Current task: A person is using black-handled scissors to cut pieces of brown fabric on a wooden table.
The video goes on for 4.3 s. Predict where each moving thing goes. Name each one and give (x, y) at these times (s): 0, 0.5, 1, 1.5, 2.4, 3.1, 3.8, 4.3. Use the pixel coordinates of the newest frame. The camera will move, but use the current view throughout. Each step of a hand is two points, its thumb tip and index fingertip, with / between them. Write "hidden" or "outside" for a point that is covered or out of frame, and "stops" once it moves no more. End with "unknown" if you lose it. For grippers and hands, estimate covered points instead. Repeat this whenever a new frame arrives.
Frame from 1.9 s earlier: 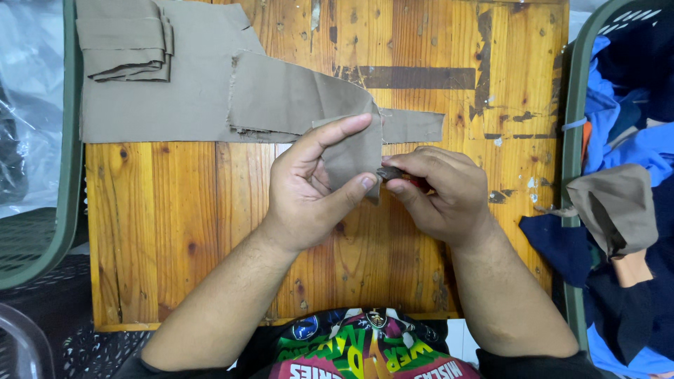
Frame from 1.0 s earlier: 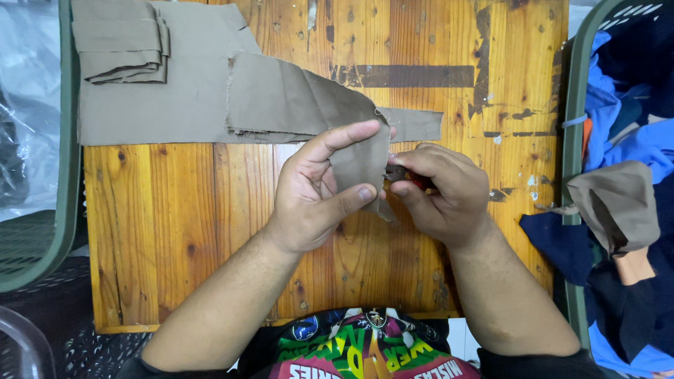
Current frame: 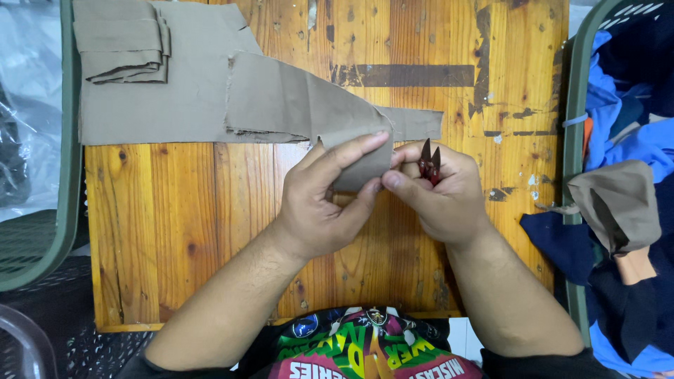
small dark thread scissors: (430, 165) (449, 151) (438, 151) (434, 157) (463, 141) (410, 161) (415, 170) (416, 169)
left hand: (379, 178)/(378, 139) (379, 180)/(378, 136) (378, 177)/(372, 131) (377, 176)/(371, 131) (379, 180)/(379, 136) (373, 173)/(360, 125) (382, 182)/(373, 136) (387, 184)/(376, 139)
right hand: (389, 177)/(394, 167) (408, 154)/(407, 153) (403, 160)/(399, 150) (391, 171)/(394, 167) (429, 138)/(426, 137) (399, 163)/(391, 148) (401, 167)/(392, 159) (404, 166)/(393, 161)

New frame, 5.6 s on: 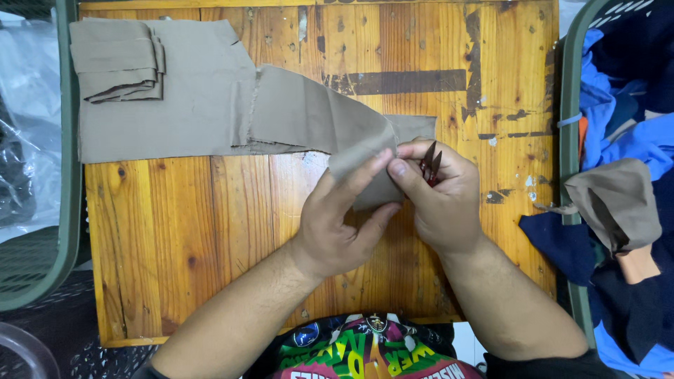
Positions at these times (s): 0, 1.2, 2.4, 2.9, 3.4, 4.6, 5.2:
brown fabric strip: (345, 126) (364, 138) (381, 142) (381, 142) (380, 142) (382, 142) (369, 148)
small dark thread scissors: (431, 166) (462, 150) (455, 147) (460, 138) (466, 137) (480, 139) (471, 134)
left hand: (393, 202)/(382, 156) (400, 212)/(395, 159) (404, 222)/(400, 158) (402, 222)/(398, 155) (400, 220)/(394, 152) (402, 220)/(400, 154) (390, 206)/(369, 137)
right hand: (395, 164)/(397, 155) (431, 143)/(423, 148) (422, 143)/(419, 148) (433, 143)/(419, 134) (438, 133)/(420, 138) (446, 126)/(443, 135) (456, 124)/(425, 129)

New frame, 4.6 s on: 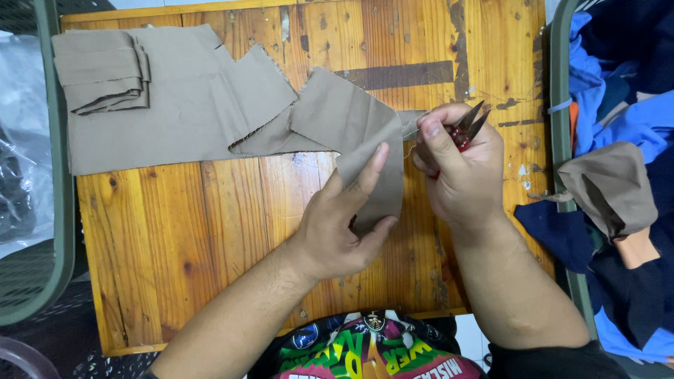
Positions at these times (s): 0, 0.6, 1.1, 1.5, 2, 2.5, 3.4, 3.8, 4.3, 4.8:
brown fabric strip: (366, 139) (353, 146) (346, 146) (350, 150) (350, 150) (351, 150) (353, 153) (363, 145) (369, 143) (369, 143)
small dark thread scissors: (464, 131) (455, 126) (392, 164) (393, 160) (393, 159) (392, 159) (393, 157) (399, 150) stops
left hand: (392, 216)/(384, 150) (378, 203)/(351, 134) (376, 210)/(335, 132) (380, 215)/(345, 140) (379, 215)/(345, 138) (379, 215)/(347, 140) (379, 215)/(346, 138) (387, 223)/(360, 146) (389, 227)/(369, 153) (390, 226)/(370, 153)
right hand: (430, 120)/(427, 128) (439, 117)/(409, 124) (388, 171)/(376, 149) (390, 163)/(381, 150) (389, 163)/(382, 150) (389, 163)/(383, 150) (395, 157)/(388, 148) (400, 158)/(393, 142) stops

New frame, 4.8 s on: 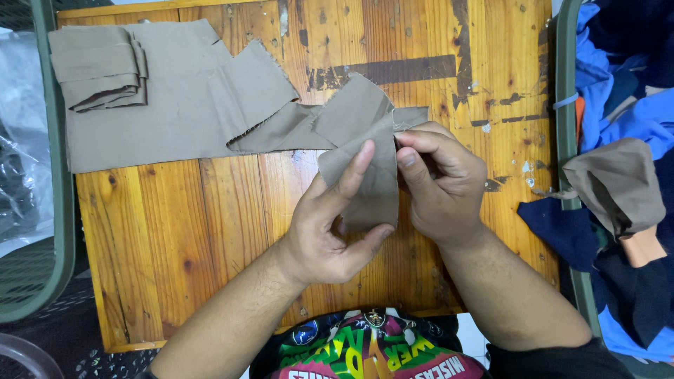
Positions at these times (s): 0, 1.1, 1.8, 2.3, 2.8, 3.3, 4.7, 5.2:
small dark thread scissors: (404, 145) (406, 142) (409, 145) (410, 145) (410, 145) (410, 145) (419, 145) (421, 145)
left hand: (390, 225)/(370, 151) (390, 225)/(371, 150) (391, 228)/(376, 153) (393, 230)/(376, 153) (394, 231)/(377, 155) (395, 230)/(378, 154) (377, 214)/(374, 153) (378, 216)/(382, 161)
right hand: (405, 152)/(397, 142) (411, 151)/(402, 139) (410, 152)/(403, 138) (412, 153)/(405, 137) (411, 153)/(404, 137) (412, 153)/(404, 137) (411, 147)/(411, 125) (413, 148)/(417, 125)

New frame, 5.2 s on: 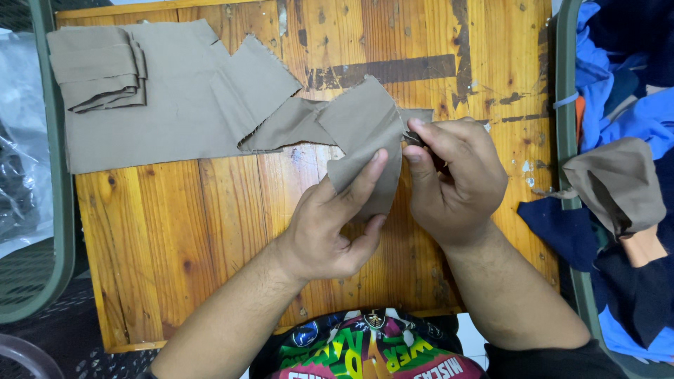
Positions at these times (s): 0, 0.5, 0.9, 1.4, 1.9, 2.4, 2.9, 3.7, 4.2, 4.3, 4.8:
brown fabric strip: (370, 141) (371, 142) (369, 142) (368, 143) (380, 146) (373, 136) (369, 156) (316, 136) (316, 137) (314, 138) (319, 137)
small dark thread scissors: (420, 144) (420, 144) (418, 145) (434, 141) (458, 146) (415, 162) (421, 153) (416, 154) stops
left hand: (377, 216)/(381, 160) (380, 217)/(384, 162) (380, 220)/(383, 162) (381, 220)/(380, 158) (388, 224)/(370, 178) (346, 162)/(339, 154) (344, 142)/(371, 159) (355, 168)/(319, 126) (357, 166)/(314, 129) (358, 164)/(313, 128) (361, 173)/(322, 139)
right hand: (413, 147)/(417, 124) (412, 146)/(416, 126) (411, 148)/(414, 127) (430, 141)/(426, 122) (423, 141)/(422, 146) (366, 167)/(375, 166) (384, 155)/(383, 156) (379, 148)/(376, 147) (373, 157)/(373, 148) (375, 150)/(375, 147) (368, 159)/(371, 148)

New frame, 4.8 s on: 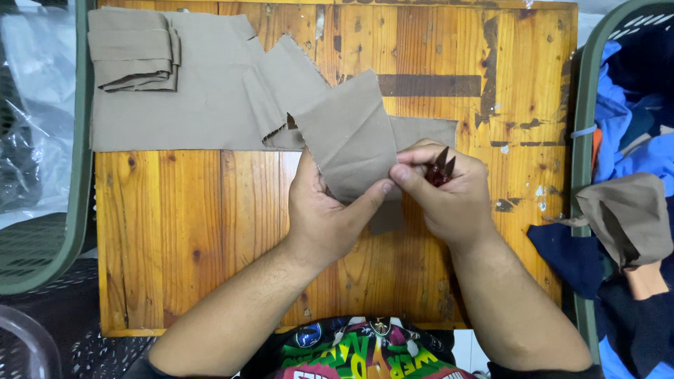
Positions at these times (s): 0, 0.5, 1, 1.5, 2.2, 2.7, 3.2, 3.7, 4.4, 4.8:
brown fabric strip: (352, 141) (347, 143) (379, 161) (362, 156) (372, 167) (375, 167) (387, 168) (340, 140) (352, 152) (358, 155)
small dark thread scissors: (439, 169) (454, 161) (444, 165) (447, 160) (457, 157) (481, 144) (468, 156) (437, 177) (404, 180) (408, 184)
left hand: (389, 180)/(354, 143) (370, 160)/(336, 120) (390, 187)/(368, 142) (387, 183)/(373, 135) (396, 192)/(384, 138) (398, 195)/(386, 141) (405, 210)/(391, 138) (374, 181)/(312, 98) (376, 197)/(330, 99) (379, 204)/(341, 103)
right hand: (394, 167)/(398, 157) (413, 153)/(413, 153) (399, 163)/(402, 168) (404, 159)/(403, 157) (419, 154)/(413, 146) (449, 132)/(441, 137) (426, 149)/(429, 151) (444, 151)/(421, 146) (400, 188)/(401, 169) (401, 193)/(402, 174)

